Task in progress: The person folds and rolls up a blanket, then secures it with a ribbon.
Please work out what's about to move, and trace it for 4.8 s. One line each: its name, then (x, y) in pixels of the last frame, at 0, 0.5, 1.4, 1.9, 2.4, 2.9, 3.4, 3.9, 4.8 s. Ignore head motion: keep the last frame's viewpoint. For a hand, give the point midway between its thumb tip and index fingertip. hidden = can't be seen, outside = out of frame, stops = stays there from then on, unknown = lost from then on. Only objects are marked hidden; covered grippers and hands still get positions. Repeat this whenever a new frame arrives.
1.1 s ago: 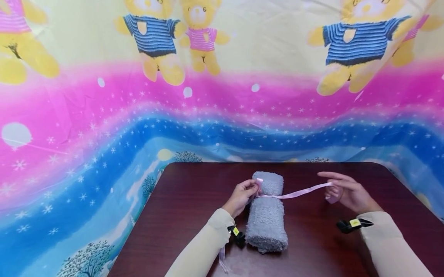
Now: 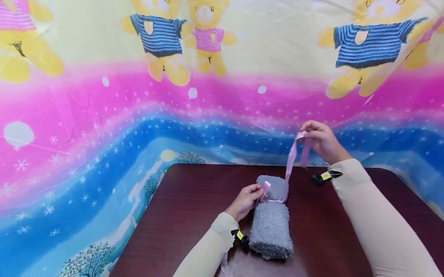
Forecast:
pink satin ribbon: (280, 196) (272, 189) (268, 191) (268, 191) (268, 193) (268, 193) (266, 194) (262, 195) (261, 196)
left hand: (268, 191) (270, 194) (270, 194) (270, 194) (268, 198) (269, 199) (267, 198) (257, 196) (254, 196)
right hand: (304, 133) (259, 151) (275, 175) (275, 188) (280, 185) (273, 190) (270, 195) (271, 198) (269, 200)

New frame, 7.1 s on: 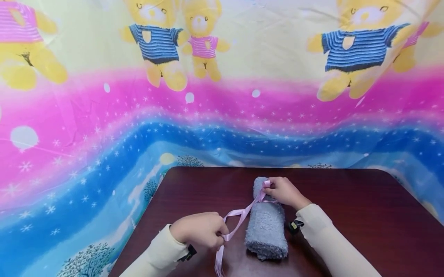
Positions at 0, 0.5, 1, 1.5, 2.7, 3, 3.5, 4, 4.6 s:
pink satin ribbon: (257, 200) (260, 199) (261, 198) (263, 197) (266, 198) (266, 198) (265, 198) (266, 201) (269, 199)
left hand: (219, 242) (265, 265) outside (265, 197) (270, 193) stops
right hand: (267, 191) (267, 191) (267, 192) (267, 192) (267, 187) (267, 187) (272, 188) (276, 212) (307, 216)

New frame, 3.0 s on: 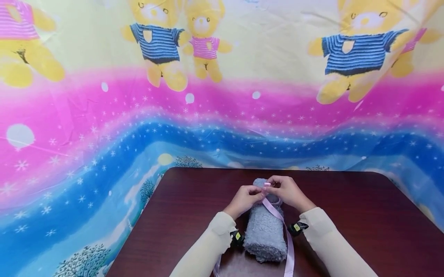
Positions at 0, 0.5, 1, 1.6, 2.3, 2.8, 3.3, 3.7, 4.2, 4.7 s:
right hand: (267, 188) (271, 190) (276, 214) (307, 218) (276, 212) (276, 201) (273, 198) (272, 199) (272, 197) (269, 189)

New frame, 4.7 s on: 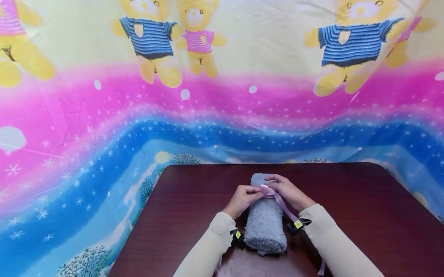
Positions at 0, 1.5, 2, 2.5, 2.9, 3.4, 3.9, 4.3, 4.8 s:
left hand: (266, 193) (264, 192) (264, 192) (264, 192) (264, 189) (261, 189) (257, 193) (256, 196) (253, 199)
right hand: (268, 183) (268, 185) (268, 190) (268, 185) (275, 181) (282, 185) (285, 186) (287, 184) (284, 188)

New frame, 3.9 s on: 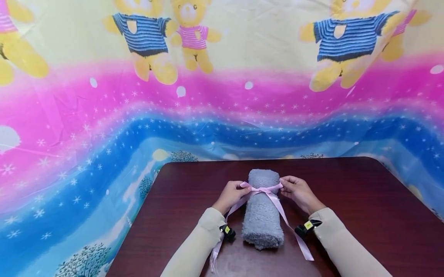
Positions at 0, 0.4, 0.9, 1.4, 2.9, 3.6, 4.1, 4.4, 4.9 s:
left hand: (254, 189) (253, 192) (251, 195) (248, 197) (249, 176) (249, 186) (245, 215) (253, 224) (261, 225)
right hand: (282, 182) (283, 180) (281, 184) (284, 185) (291, 178) (283, 182) (292, 201) (276, 221) (273, 217)

